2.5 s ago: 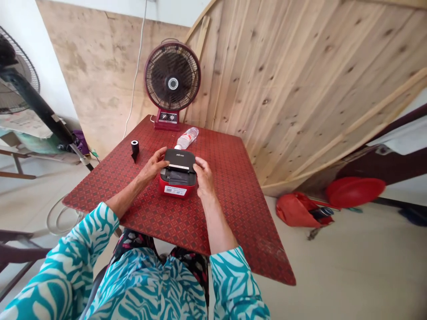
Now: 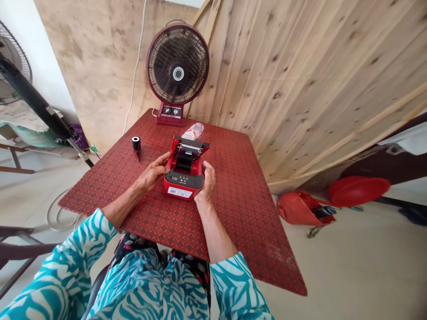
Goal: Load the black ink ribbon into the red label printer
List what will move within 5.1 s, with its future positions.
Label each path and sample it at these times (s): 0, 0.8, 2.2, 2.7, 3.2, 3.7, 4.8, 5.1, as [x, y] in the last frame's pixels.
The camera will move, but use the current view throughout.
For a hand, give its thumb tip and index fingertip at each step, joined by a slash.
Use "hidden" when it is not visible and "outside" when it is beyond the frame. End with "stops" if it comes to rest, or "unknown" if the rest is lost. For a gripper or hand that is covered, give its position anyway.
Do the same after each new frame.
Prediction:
black ink ribbon roll: [183, 164] [184, 163] [157, 142] stops
black ink ribbon roll: [136, 144] [136, 144] hidden [136, 141] [152, 144] [185, 161] [189, 168] [193, 170]
left hand: [168, 172]/[173, 152] [182, 166]/[188, 162] [156, 144]/[154, 137] [139, 145]/[138, 138] [154, 145]/[152, 135] [185, 166]/[187, 160] [185, 167]/[182, 169] [189, 178]/[187, 179]
right hand: [209, 167]/[202, 162] [203, 168]/[196, 163] stops

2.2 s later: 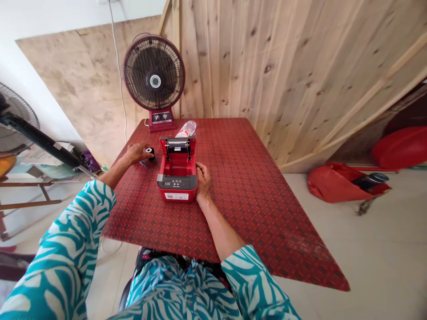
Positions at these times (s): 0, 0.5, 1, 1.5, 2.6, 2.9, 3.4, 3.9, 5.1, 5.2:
black ink ribbon roll: hidden [131, 157] [135, 159] [178, 165] [179, 172] [180, 174] [176, 180] [174, 181] stops
left hand: [151, 155]/[149, 149] [136, 160]/[133, 153] [137, 159]/[138, 150] [180, 170]/[182, 163] [177, 172]/[176, 174] [180, 183]/[180, 183] [176, 195]/[179, 194] [172, 196]/[179, 196] [164, 140]/[166, 134] [161, 142]/[163, 137]
right hand: [198, 168]/[193, 164] [198, 168]/[194, 164] [198, 168]/[193, 163] [196, 169]/[191, 164] [197, 169]/[193, 164] [197, 169]/[192, 163] [196, 169]/[193, 164] [177, 185]/[174, 180] [177, 191]/[175, 183] [176, 191]/[174, 182]

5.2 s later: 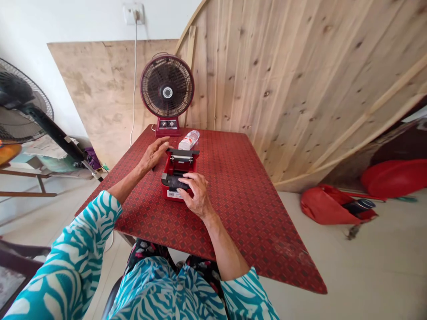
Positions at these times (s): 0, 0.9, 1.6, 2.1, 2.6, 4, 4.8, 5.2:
black ink ribbon roll: [177, 180] hidden hidden [182, 179] [182, 179] [142, 152] [155, 159] [155, 159]
left hand: [170, 143]/[172, 139] [169, 167]/[170, 156] [168, 178]/[173, 158] [168, 178]/[173, 159] [168, 177]/[174, 163] [141, 150]/[138, 141] [149, 150]/[149, 145] [152, 154]/[156, 151]
right hand: [179, 188]/[177, 181] [197, 170]/[199, 162] [204, 173]/[201, 169] [202, 175]/[201, 173] [201, 175]/[199, 173] [199, 173]/[195, 168] stops

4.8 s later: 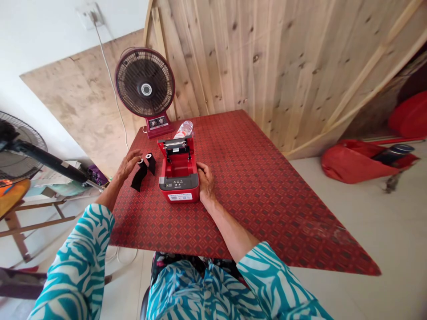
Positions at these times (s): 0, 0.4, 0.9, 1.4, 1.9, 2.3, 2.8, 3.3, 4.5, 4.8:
black ink ribbon roll: [151, 162] [150, 161] [132, 154] [175, 166] [181, 166] [180, 173] [179, 173] [178, 173] [177, 186] [177, 185]
left hand: [142, 158]/[142, 152] [147, 161]/[151, 156] [135, 150]/[134, 142] [178, 169]/[183, 161] [183, 174]/[187, 169] [178, 178]/[180, 177] [177, 174]/[178, 175] [177, 178]/[177, 179] [159, 156]/[161, 149] [161, 163]/[164, 155]
right hand: [199, 169]/[195, 164] [199, 169]/[194, 164] [199, 169]/[194, 164] [199, 169]/[194, 164] [198, 169]/[194, 164] [199, 169]/[194, 164] [199, 167]/[195, 162] [180, 177]/[176, 179] [183, 196]/[179, 197] [184, 195]/[180, 197]

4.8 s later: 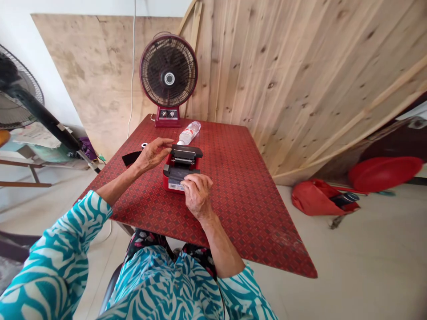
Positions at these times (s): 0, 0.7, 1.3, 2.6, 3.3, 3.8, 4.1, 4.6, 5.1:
black ink ribbon roll: [180, 173] [180, 172] [180, 172] [180, 172] [186, 151] [184, 153] stops
left hand: [171, 150]/[173, 143] [171, 157]/[171, 146] [173, 159]/[175, 149] [167, 163]/[167, 155] [187, 162]/[191, 161] [186, 162]/[191, 157] [186, 162]/[191, 159] [186, 162]/[190, 159] [183, 161]/[187, 158]
right hand: [185, 184]/[181, 184] [201, 161]/[201, 157] [197, 162]/[199, 153] [200, 165]/[196, 160] stops

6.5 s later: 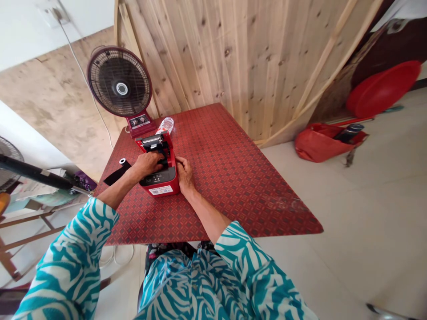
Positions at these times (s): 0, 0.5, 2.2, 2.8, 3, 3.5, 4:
black ink ribbon roll: [161, 160] [160, 159] [135, 157] stops
black ink ribbon roll: [124, 164] [124, 164] [124, 164] [117, 166] [127, 162] [159, 163] [152, 172]
left hand: [160, 165]/[164, 159] [158, 164]/[161, 158] [138, 156]/[134, 149] [129, 167]/[127, 164] [140, 167]/[141, 160] [160, 168]/[163, 167] [154, 174]/[157, 172]

